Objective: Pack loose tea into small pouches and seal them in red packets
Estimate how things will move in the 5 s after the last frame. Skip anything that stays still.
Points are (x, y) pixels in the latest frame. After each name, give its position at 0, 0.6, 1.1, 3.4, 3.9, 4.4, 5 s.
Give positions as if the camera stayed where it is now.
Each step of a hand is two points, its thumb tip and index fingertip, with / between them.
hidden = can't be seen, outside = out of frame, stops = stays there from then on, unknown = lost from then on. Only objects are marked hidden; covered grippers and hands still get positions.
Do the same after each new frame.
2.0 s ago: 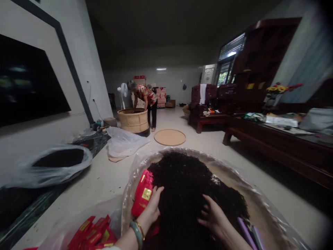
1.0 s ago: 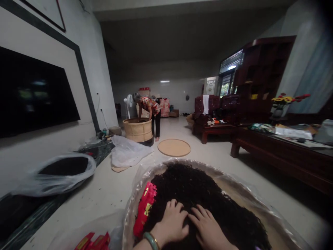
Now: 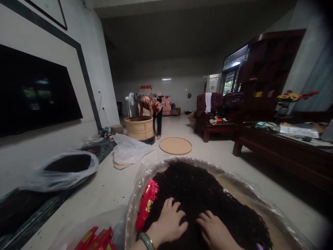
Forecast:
red packet with gold label: (158, 248) (158, 248) outside hidden hidden outside outside
left hand: (189, 226)/(189, 218) outside/(171, 243) outside unknown
right hand: (204, 231)/(195, 229) (205, 221)/(196, 219) outside unknown

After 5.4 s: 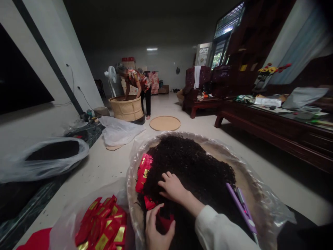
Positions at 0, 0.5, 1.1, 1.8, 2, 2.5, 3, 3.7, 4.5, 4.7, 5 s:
red packet with gold label: (164, 222) (167, 219) (170, 215) (172, 219) (175, 220) (176, 214) (183, 191) (181, 188) (182, 205) (181, 204) (178, 207)
handful of dark tea leaves: hidden hidden hidden hidden (178, 180) (194, 186) (190, 171) (181, 178) hidden hidden hidden
right hand: (160, 195)/(158, 186) (170, 165)/(169, 152) (179, 172)/(173, 164) (179, 180)/(173, 172) (179, 181)/(173, 176) (190, 172)/(189, 176) (200, 154)/(189, 158) (185, 191)/(177, 175) (188, 197)/(178, 184) (190, 197)/(181, 188) (186, 210)/(183, 212)

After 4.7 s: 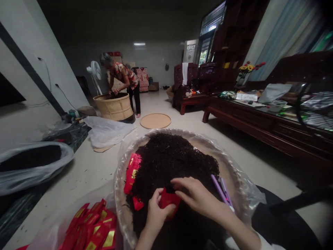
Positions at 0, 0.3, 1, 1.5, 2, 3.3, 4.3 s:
red packet with gold label: (169, 201) (165, 205) (165, 214) (165, 216) (166, 218) (164, 210) (166, 210)
left hand: (175, 204)/(167, 193) (176, 209)/(167, 198) (176, 215)/(166, 202) (173, 215)/(169, 206) (178, 221)/(170, 207) (170, 210)/(161, 195) (173, 211)/(167, 195)
right hand: (176, 194)/(167, 186) (172, 207)/(170, 210) (174, 209)/(173, 211) (180, 202)/(176, 195) (179, 212)/(178, 207) (169, 212)/(171, 209) (167, 207)/(175, 214)

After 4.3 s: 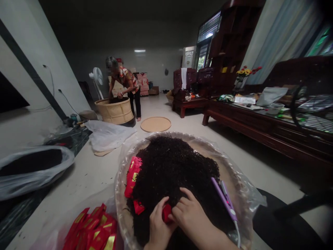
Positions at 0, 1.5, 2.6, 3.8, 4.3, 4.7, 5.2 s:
red packet with gold label: (167, 213) (178, 219) (177, 221) (175, 227) (175, 232) (175, 234) (176, 237)
purple heat sealer: (224, 199) (224, 199) (224, 199) (220, 189) (187, 205) (183, 207) (185, 209)
left hand: (174, 215)/(167, 198) (180, 211)/(178, 203) (173, 205)/(173, 203) (184, 214)/(181, 210) (186, 218)/(181, 214) (183, 217)/(179, 211) (174, 201)/(176, 203)
right hand: (168, 209)/(175, 217) (171, 203)/(179, 204) (177, 201)/(181, 204) (217, 188)/(220, 177) (189, 218)/(181, 199) (181, 212)/(176, 207) (179, 210)/(177, 209)

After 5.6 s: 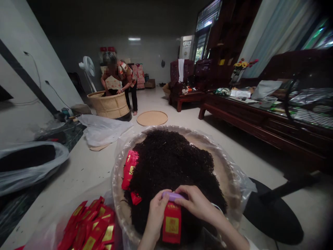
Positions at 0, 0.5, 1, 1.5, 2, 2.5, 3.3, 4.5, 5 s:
red packet with gold label: (172, 222) (171, 222) (173, 224) (172, 218) (172, 226) (172, 226) (105, 193) stops
purple heat sealer: (178, 198) (178, 199) (178, 201) (200, 184) (204, 190) stops
red packet with gold label: hidden hidden hidden hidden hidden hidden hidden (130, 176) (152, 178)
left hand: (171, 194)/(172, 192) (179, 212)/(176, 202) (180, 214)/(176, 204) (179, 207)/(173, 201) (172, 200)/(174, 208) (165, 200)/(170, 211) (148, 194)/(148, 190) (132, 182)/(129, 176) (163, 191)/(157, 185)
right hand: (173, 198)/(172, 198) (175, 201)/(172, 198) (173, 203)/(171, 202) (191, 185)/(191, 176) (175, 206)/(176, 211) (174, 206)/(178, 213) (174, 201)/(175, 197) (181, 203)/(182, 192) (165, 189)/(162, 177)

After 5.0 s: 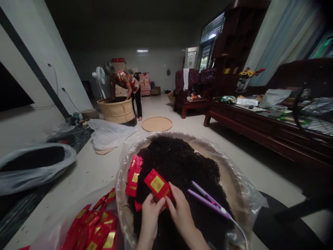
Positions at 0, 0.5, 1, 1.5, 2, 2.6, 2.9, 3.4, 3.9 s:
red packet with gold label: (157, 183) (149, 182) stops
red packet with gold label: (162, 195) (152, 196) (170, 214) (174, 217) (177, 211) (179, 221) (180, 218) (176, 214) (175, 208)
left hand: (167, 197)/(161, 191) (155, 193)/(140, 181) (167, 202)/(169, 202) (173, 205)/(174, 207) (172, 206)/(179, 207) (174, 213)/(181, 214) (175, 209)/(182, 213) (174, 210)/(177, 201) (168, 214)/(176, 199)
right hand: (168, 196)/(166, 183) (169, 197)/(163, 201) (179, 201)/(177, 187) (183, 202)/(180, 195) (184, 212)/(178, 216) (177, 228)/(171, 234) (177, 230)/(171, 218) (177, 216)/(171, 221) (177, 207)/(165, 206)

